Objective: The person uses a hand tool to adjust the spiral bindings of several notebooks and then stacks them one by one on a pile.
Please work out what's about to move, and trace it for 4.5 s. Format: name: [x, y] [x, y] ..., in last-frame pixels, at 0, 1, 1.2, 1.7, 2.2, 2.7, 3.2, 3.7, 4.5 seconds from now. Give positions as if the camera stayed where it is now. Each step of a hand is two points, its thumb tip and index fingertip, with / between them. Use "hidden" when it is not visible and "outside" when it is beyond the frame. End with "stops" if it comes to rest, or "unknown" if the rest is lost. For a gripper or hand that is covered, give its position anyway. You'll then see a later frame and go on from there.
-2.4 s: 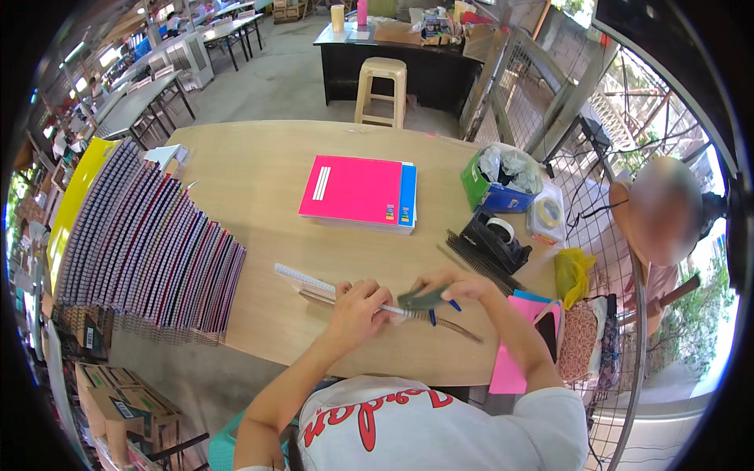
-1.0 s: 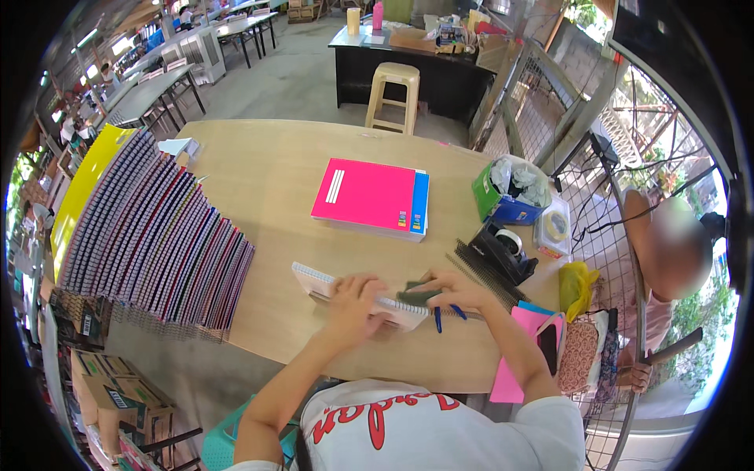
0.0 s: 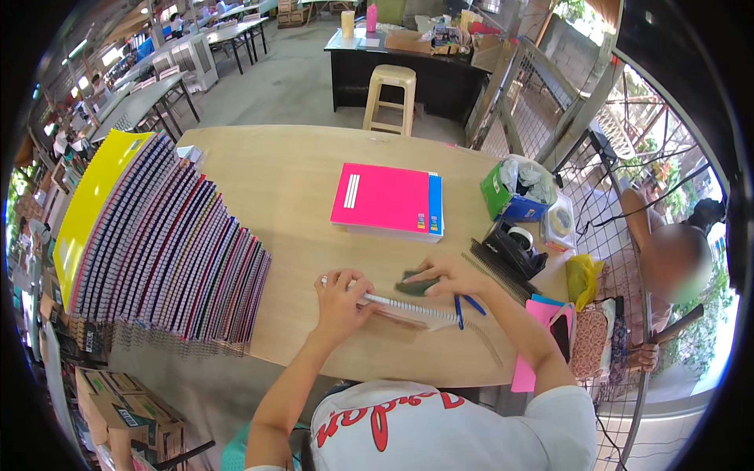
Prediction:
white spiral notebook: [389, 307] [388, 309] [383, 305] [389, 310] [392, 309] [392, 308] [395, 308] [395, 303] [110, 177]
dark green rubber pad: [416, 284] [385, 277] [381, 273] [360, 283] [389, 277] stops
blue-handled pliers: [464, 305] [464, 305] [464, 305] [464, 305] [464, 305] [443, 255] [334, 233] [404, 250] [309, 1]
left hand: [378, 307]/[368, 293] [355, 293]/[343, 279] [341, 291]/[333, 278] [341, 292]/[326, 271] [347, 293]/[335, 280] [343, 287]/[336, 272] [347, 283]/[336, 260] [351, 282]/[337, 257] unknown
right hand: [426, 305]/[404, 288] [396, 303]/[376, 283] [393, 296]/[372, 279] [373, 290]/[353, 276] [413, 298]/[414, 273] [439, 268]/[438, 246] [345, 266]/[339, 263] [393, 273]/[392, 252] [278, 16]/outside

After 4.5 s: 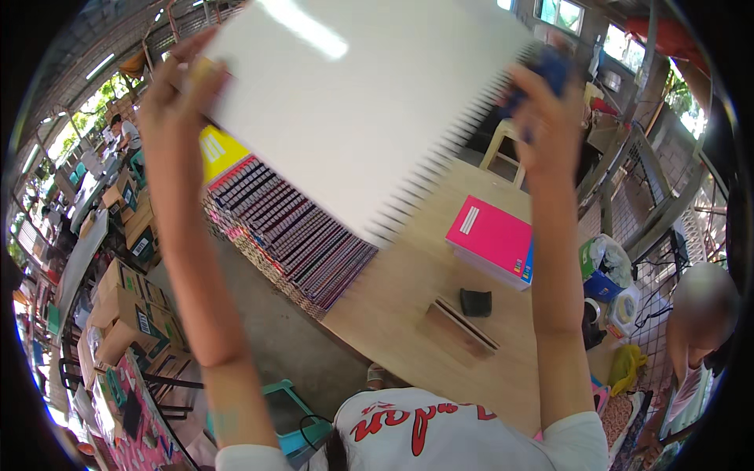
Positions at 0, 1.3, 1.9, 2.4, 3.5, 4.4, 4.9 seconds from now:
white spiral notebook: [359, 106] [294, 114] stops
pink notebook: [490, 235] [490, 235] [486, 228] [440, 270] [459, 331] [464, 317] [459, 326]
blue-handled pliers: [540, 77] [530, 339] [548, 350] stops
metal spiral coil: hidden hidden hidden hidden hidden [559, 360] [536, 362]
left hand: [226, 64]/[209, 35] [440, 227]/[436, 223] [449, 216]/[444, 209] [404, 268]/[405, 254] [439, 322]/[436, 290] [514, 351]/[517, 339] [486, 367]/[498, 363]
right hand: [517, 74]/[535, 44] [519, 346]/[536, 336] [515, 308]/[534, 291] [481, 296]/[483, 294] [475, 356]/[484, 343] [535, 349]/[534, 341] [509, 375]/[511, 368]

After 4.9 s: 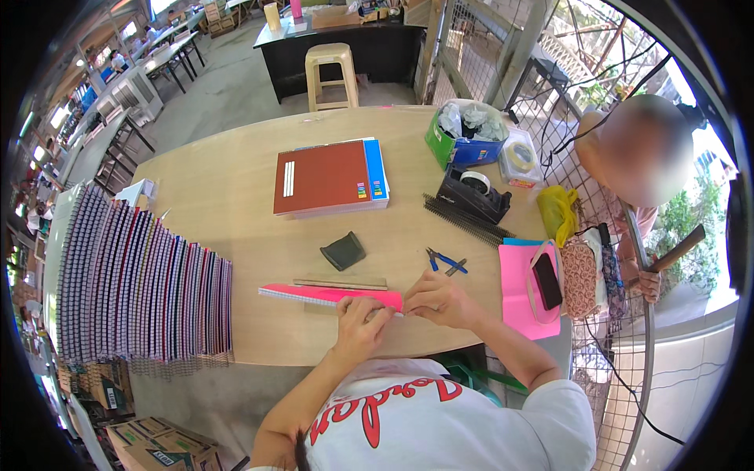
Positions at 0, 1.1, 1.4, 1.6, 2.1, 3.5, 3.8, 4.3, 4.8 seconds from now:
pink notebook: [330, 296] [329, 289] [328, 289] [337, 288] [323, 292] [333, 285] [348, 287] [340, 289] [341, 290]
dark green rubber pad: [343, 251] [343, 251] [343, 251] [343, 251] [368, 253] [382, 281] [376, 261] [348, 274] [327, 260]
metal spiral coil: [434, 286] [448, 296] [436, 292] [444, 303] [440, 297] [404, 303] [401, 287] [380, 299] [373, 291]
left hand: [385, 319]/[392, 311] [394, 295]/[394, 287] [395, 297]/[390, 286] [407, 306]/[406, 296] [394, 306]/[387, 298] [349, 287]/[343, 278] [351, 289]/[340, 266] [323, 285]/[305, 275] [320, 287]/[295, 266]
right hand: [413, 315]/[406, 310] [403, 298]/[404, 288] [404, 294]/[399, 276] [376, 244]/[384, 227] [368, 265]/[368, 258] [399, 283]/[381, 273] [383, 280]/[374, 261] [355, 283]/[345, 269] [333, 277]/[328, 259]

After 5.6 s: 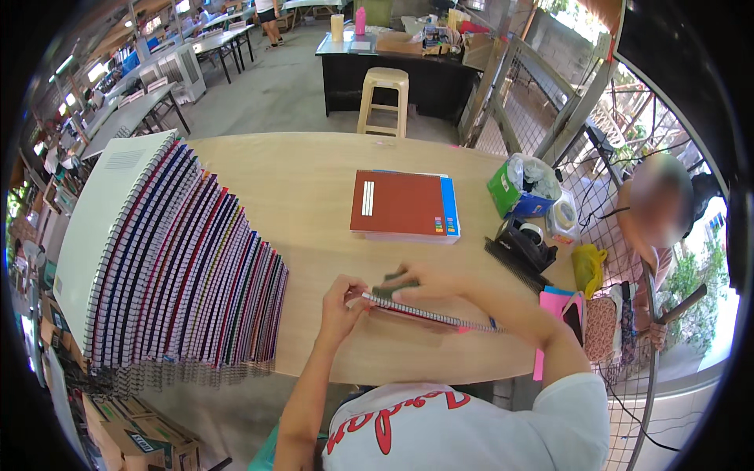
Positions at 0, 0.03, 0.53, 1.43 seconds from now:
dark green rubber pad: [395, 285] [397, 281] [436, 289] [436, 289]
blue-handled pliers: [491, 321] [491, 321] [491, 321] [380, 242]
left hand: [373, 301]/[362, 288] [374, 302]/[362, 287] [378, 293]/[369, 286] [382, 288]/[366, 265]
right hand: [397, 300]/[388, 284] [398, 295]/[387, 283] [460, 299]/[469, 272] [387, 275]/[384, 271]

